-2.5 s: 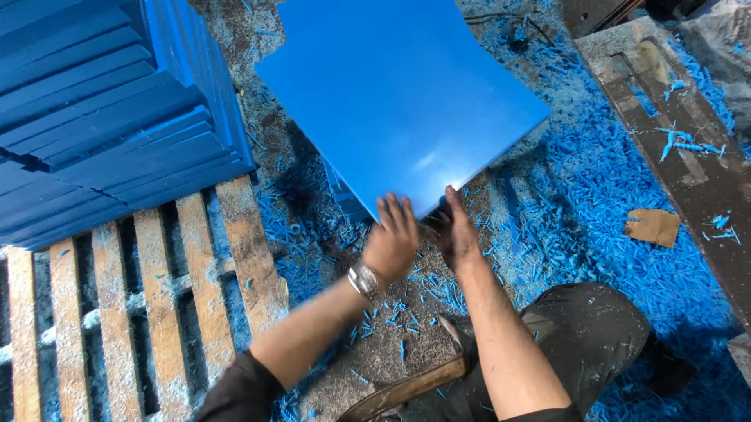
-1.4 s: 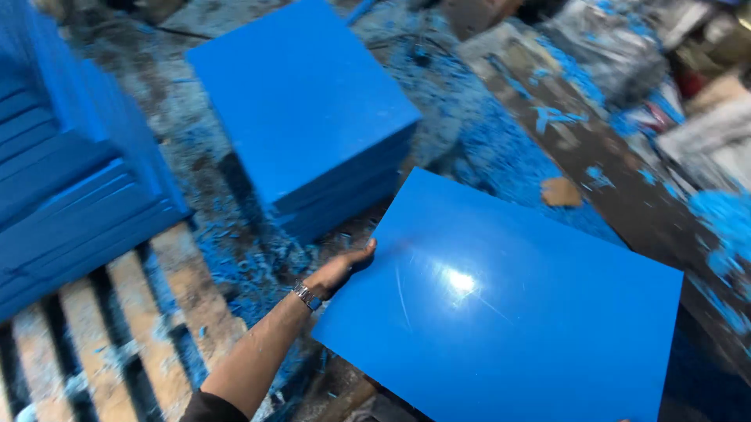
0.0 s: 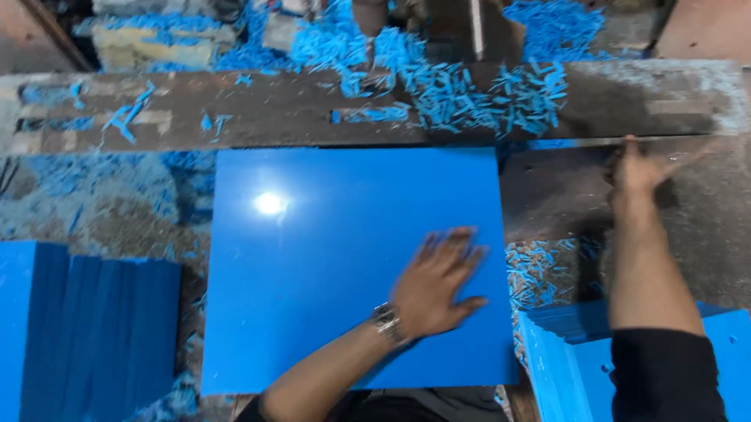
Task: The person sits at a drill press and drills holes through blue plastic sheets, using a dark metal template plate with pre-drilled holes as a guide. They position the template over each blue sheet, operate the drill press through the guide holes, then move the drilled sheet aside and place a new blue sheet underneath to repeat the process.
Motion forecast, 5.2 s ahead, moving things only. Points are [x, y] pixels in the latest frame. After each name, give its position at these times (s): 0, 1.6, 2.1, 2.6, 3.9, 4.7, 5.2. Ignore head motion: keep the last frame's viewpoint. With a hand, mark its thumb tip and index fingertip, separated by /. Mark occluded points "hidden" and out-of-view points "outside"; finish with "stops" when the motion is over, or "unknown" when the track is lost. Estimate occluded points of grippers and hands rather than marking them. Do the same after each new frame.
blue plastic sheet: [358, 267] [368, 246] [368, 246] [368, 246] hidden hidden hidden
dark metal template plate with four holes: [575, 190] [601, 236] [565, 223] [442, 213] [384, 247] [376, 248] [373, 246]
left hand: [486, 303]/[483, 247] [489, 239]/[488, 238] [438, 228]/[441, 221] [250, 219]/[241, 208] [243, 238]/[229, 229] [243, 250]/[224, 240] [435, 286]/[428, 243]

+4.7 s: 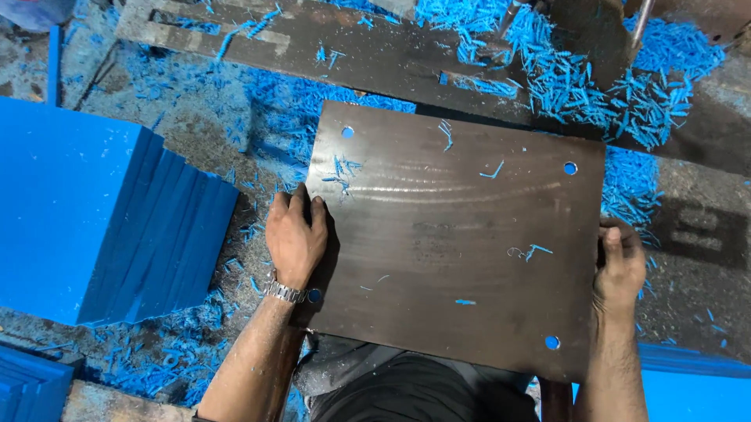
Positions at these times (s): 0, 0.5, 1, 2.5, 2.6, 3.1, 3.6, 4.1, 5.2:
dark metal template plate with four holes: [449, 237] [448, 235] [448, 235] [437, 246] [442, 246] [427, 239] [409, 200] [408, 173] [412, 179]
left hand: [318, 201]/[301, 186] [501, 293]/[506, 248] [370, 137]/[369, 126] [441, 286]/[448, 239] [345, 240]/[332, 213] [299, 244]/[287, 234] [287, 242]/[282, 232] [288, 220]/[282, 213] [483, 105]/[441, 48]
right hand: [614, 233]/[606, 226] [678, 237]/[676, 236] [633, 260]/[634, 264] [615, 349]/[598, 348] [597, 352]/[591, 350] [572, 327]/[572, 325] [568, 244]/[560, 246] [571, 206]/[563, 216] [580, 213]/[586, 229]

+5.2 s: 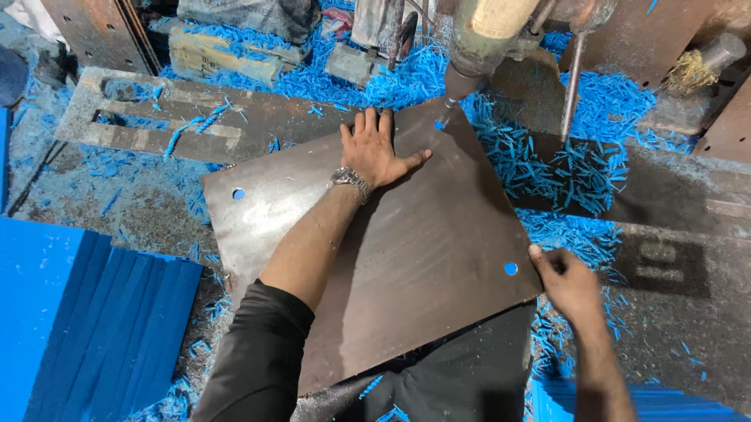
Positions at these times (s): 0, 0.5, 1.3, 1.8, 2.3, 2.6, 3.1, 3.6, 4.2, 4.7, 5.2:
drill press feed lever: [571, 84] [571, 84] [642, 73] [620, 97] [613, 100] [608, 98] [607, 106] [597, 109] [590, 112] [581, 107] [581, 115]

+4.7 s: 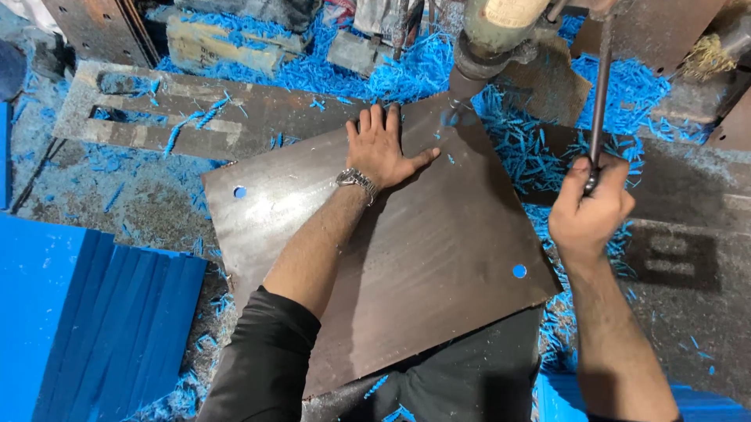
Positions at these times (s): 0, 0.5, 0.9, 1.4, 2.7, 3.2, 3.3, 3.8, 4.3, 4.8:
drill press feed lever: [600, 100] [601, 109] [590, 105] [588, 102] [575, 90] [576, 75] [572, 79] [569, 72] [570, 60] [564, 54]
right hand: [582, 165]/[588, 168] [575, 164]/[587, 166] [561, 162]/[576, 166] [553, 159]/[572, 163] [536, 134]/[561, 131] [534, 122]/[563, 118] [533, 118]/[564, 115] [530, 109]/[557, 111] [527, 95]/[556, 97] [531, 76]/[561, 67]

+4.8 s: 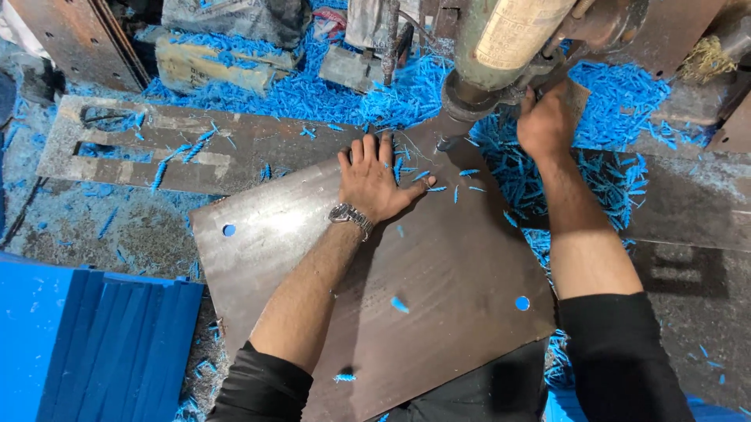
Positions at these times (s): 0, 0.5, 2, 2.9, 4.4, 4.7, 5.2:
dark metal template plate with four holes: [371, 271] [373, 271] [372, 274] [370, 292] [375, 310] [315, 281] [307, 289]
drill press feed lever: [561, 70] [559, 65] hidden [596, 130] stops
left hand: [435, 186]/[385, 131] [436, 184]/[384, 134] [434, 189]/[384, 133] [435, 213]/[388, 156] outside/[322, 402] [183, 368]/[154, 342] [191, 302]/[178, 299]
right hand: [527, 91]/[558, 81] [534, 84]/[563, 61] [542, 38]/[566, 8] outside/[709, 225] [507, 366]/[533, 374] outside/[416, 409] [444, 366]/[458, 310]

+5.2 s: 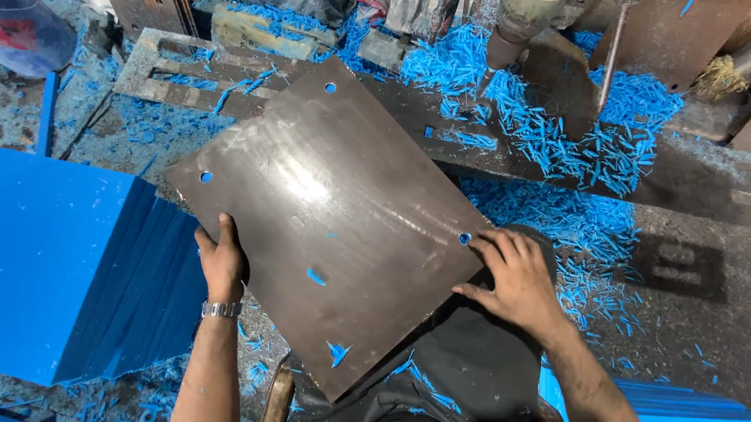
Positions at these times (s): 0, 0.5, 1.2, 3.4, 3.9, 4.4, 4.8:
dark metal template plate with four holes: [336, 215] [340, 222] [393, 254] [416, 229] stops
drill press feed lever: [611, 59] [611, 59] [611, 59] hidden [717, 66] [689, 82] [682, 89]
left hand: [226, 217]/[211, 218] [237, 211]/[222, 210] [297, 196]/[288, 192] [460, 132]/[419, 79] stops
right hand: [456, 290]/[473, 243] [458, 320]/[463, 259] [505, 387]/[504, 334] unknown

